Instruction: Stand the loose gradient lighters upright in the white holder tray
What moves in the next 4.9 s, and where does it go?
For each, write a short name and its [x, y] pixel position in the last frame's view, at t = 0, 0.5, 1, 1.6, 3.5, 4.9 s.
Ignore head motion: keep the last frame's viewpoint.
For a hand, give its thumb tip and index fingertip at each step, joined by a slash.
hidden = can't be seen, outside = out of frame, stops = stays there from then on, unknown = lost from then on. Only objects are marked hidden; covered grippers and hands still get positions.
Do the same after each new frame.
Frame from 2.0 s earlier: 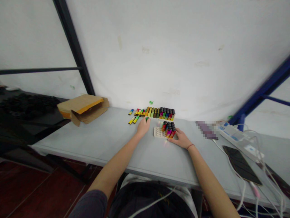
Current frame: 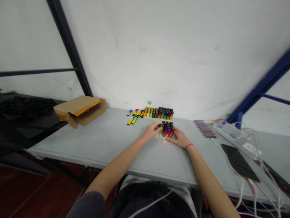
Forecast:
green gradient lighter: [135, 120] [135, 120] [135, 120] [135, 120] hidden [161, 127]
left hand: [162, 128]/[163, 123] [164, 129]/[163, 126] [162, 128]/[163, 124] [140, 122]/[141, 123] unknown

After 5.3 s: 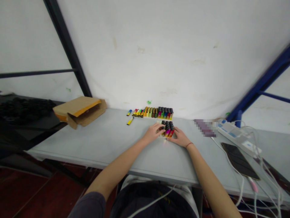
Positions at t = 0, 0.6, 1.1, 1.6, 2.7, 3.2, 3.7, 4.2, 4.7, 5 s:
white-yellow gradient lighter: [130, 121] [136, 120] [141, 119] [143, 119] [144, 121] [142, 119] [145, 118] [160, 129] [161, 131] [163, 132]
left hand: [165, 131]/[166, 127] [135, 117]/[132, 116] [144, 118]/[144, 116] [147, 116]/[145, 121] [147, 119]/[145, 122] [145, 118]/[143, 121] [148, 116]/[147, 118] [165, 131]/[164, 129] [165, 132]/[163, 129] [165, 131]/[166, 130]

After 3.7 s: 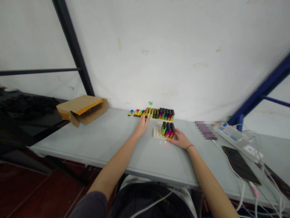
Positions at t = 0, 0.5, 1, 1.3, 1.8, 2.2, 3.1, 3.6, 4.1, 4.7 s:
white-yellow gradient lighter: [146, 119] [161, 130] [162, 132] stops
blue gradient lighter: [130, 113] [130, 113] [130, 113] [130, 113] [130, 113] [129, 111] [123, 115] [133, 118] [134, 115] [136, 113]
red gradient lighter: hidden hidden hidden hidden hidden hidden [132, 115] [141, 119] [142, 121] [142, 121]
green-yellow gradient lighter: hidden hidden hidden hidden hidden hidden [128, 116] [137, 119] stops
left hand: [150, 117]/[148, 119] [166, 132]/[165, 130] [166, 133]/[163, 130] [165, 133]/[166, 131] [137, 113]/[136, 110] [136, 114]/[137, 111] [132, 121]/[134, 118] [143, 124]/[144, 121] [135, 118]/[135, 116] [135, 112]/[136, 113]

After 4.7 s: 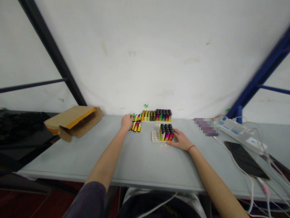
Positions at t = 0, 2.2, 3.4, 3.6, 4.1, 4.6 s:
blue gradient lighter: [131, 118] [145, 127] [150, 125] [150, 125] [156, 127] [159, 129]
left hand: [132, 117]/[132, 117] [144, 121]/[146, 128] unknown

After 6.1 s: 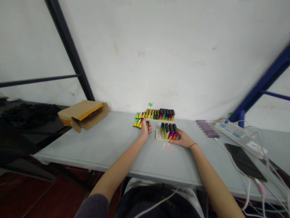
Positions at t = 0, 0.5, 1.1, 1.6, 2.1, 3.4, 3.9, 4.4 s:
amber gradient lighter: [148, 124] [149, 124] [149, 124] [150, 124] [159, 126] [162, 126] [163, 127] [162, 129]
left hand: [145, 117]/[150, 125] [148, 121]/[150, 126] [148, 119]/[150, 126] [148, 120]/[152, 125] [161, 126]/[162, 124] [162, 128]/[163, 125] [162, 129]/[164, 124] [144, 122]/[142, 123]

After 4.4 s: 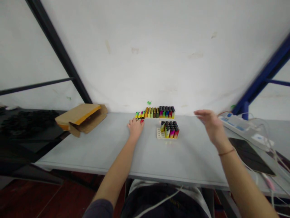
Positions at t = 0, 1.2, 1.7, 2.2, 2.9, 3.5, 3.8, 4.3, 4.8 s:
red gradient lighter: [142, 122] [149, 124] [148, 124] [153, 125] [162, 127] [164, 129] stops
green-yellow gradient lighter: [138, 123] [138, 123] [138, 123] [138, 123] [138, 123] [138, 123] [138, 123] [138, 122] [144, 121]
left hand: [143, 122]/[142, 122] [147, 118]/[150, 125] [145, 120]/[148, 125] unknown
right hand: [198, 123]/[191, 116] [171, 140]/[172, 131] stops

